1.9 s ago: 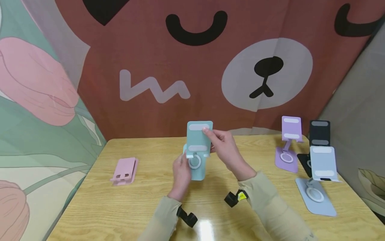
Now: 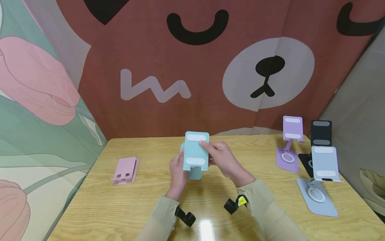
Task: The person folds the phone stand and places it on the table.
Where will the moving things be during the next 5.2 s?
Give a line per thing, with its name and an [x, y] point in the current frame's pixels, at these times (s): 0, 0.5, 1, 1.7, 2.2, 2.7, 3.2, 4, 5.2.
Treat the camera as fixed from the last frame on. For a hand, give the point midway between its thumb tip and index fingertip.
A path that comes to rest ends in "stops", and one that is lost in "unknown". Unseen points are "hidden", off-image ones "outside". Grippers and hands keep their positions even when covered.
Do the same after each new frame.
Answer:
left hand: [188, 155] [189, 152] [189, 152] [189, 151] [190, 148] [194, 150] [196, 151] stops

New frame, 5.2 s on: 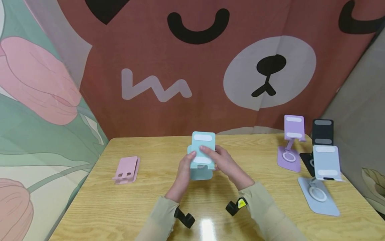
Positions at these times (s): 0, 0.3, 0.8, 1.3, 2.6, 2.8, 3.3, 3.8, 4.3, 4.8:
teal phone stand: [202, 155] [202, 155] [203, 156] [203, 157] [203, 158] [204, 158] [204, 159] stops
left hand: [198, 153] [197, 153] [198, 154] [197, 155] [200, 156] [200, 156] [201, 156] [203, 156] [205, 156] [206, 157]

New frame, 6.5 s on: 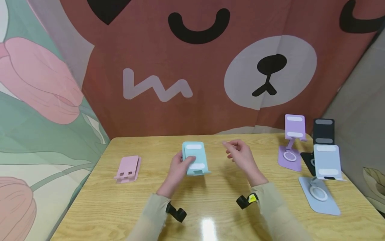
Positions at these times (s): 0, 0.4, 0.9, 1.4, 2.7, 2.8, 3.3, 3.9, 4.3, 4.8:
teal phone stand: [196, 158] [190, 159] [180, 159] [171, 159] [163, 164] stops
left hand: [195, 154] [190, 155] [180, 155] [170, 156] [161, 161] [161, 161] [158, 161] [157, 162] stops
right hand: [228, 143] [241, 140] [256, 137] [274, 136] [322, 127] [327, 127] [342, 136] [339, 146] [339, 152] [339, 154]

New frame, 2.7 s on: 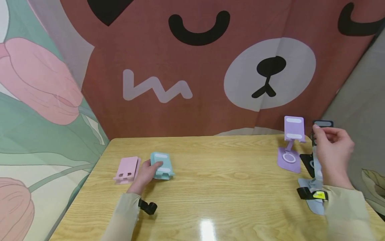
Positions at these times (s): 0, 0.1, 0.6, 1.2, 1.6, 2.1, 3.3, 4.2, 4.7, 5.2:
light blue phone stand: [318, 179] [318, 179] [318, 179] [318, 179] [322, 178] [322, 178] [313, 173] [299, 166] [288, 162] [275, 158]
left hand: [160, 162] [160, 162] [157, 162] [156, 163] [156, 163] [156, 165] [159, 156] [162, 154] [166, 153] [174, 151]
right hand: [321, 129] [326, 128] [341, 137] [338, 147] [338, 154] [338, 156] [323, 152] [307, 141] [295, 135] [280, 130]

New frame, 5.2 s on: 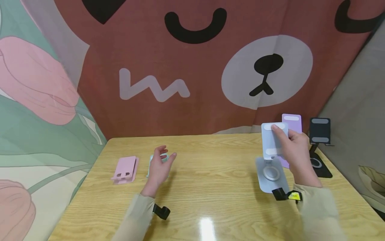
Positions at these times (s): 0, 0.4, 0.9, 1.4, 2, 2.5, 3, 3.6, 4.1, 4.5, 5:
light blue phone stand: [273, 156] [263, 153] [249, 152] [236, 153] [223, 153] [215, 154] [210, 157] [206, 158] [204, 159] [201, 159] [200, 158]
left hand: [172, 150] [176, 150] [181, 151] [186, 154] [196, 155] [205, 157] [205, 158] [201, 157] [199, 158] stops
right hand: [278, 128] [267, 125] [251, 125] [237, 129] [223, 129] [214, 130] [208, 132] [209, 136] [207, 139] stops

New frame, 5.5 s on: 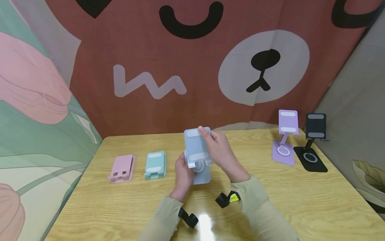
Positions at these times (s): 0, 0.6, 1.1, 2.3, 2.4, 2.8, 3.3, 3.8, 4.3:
left hand: [194, 153] [192, 154] [192, 151] [189, 151] [189, 151] [190, 149] [190, 147] [186, 146] [187, 145]
right hand: [201, 136] [199, 135] [196, 137] [197, 145] [198, 144] [202, 142] [203, 139] [200, 146] [202, 147]

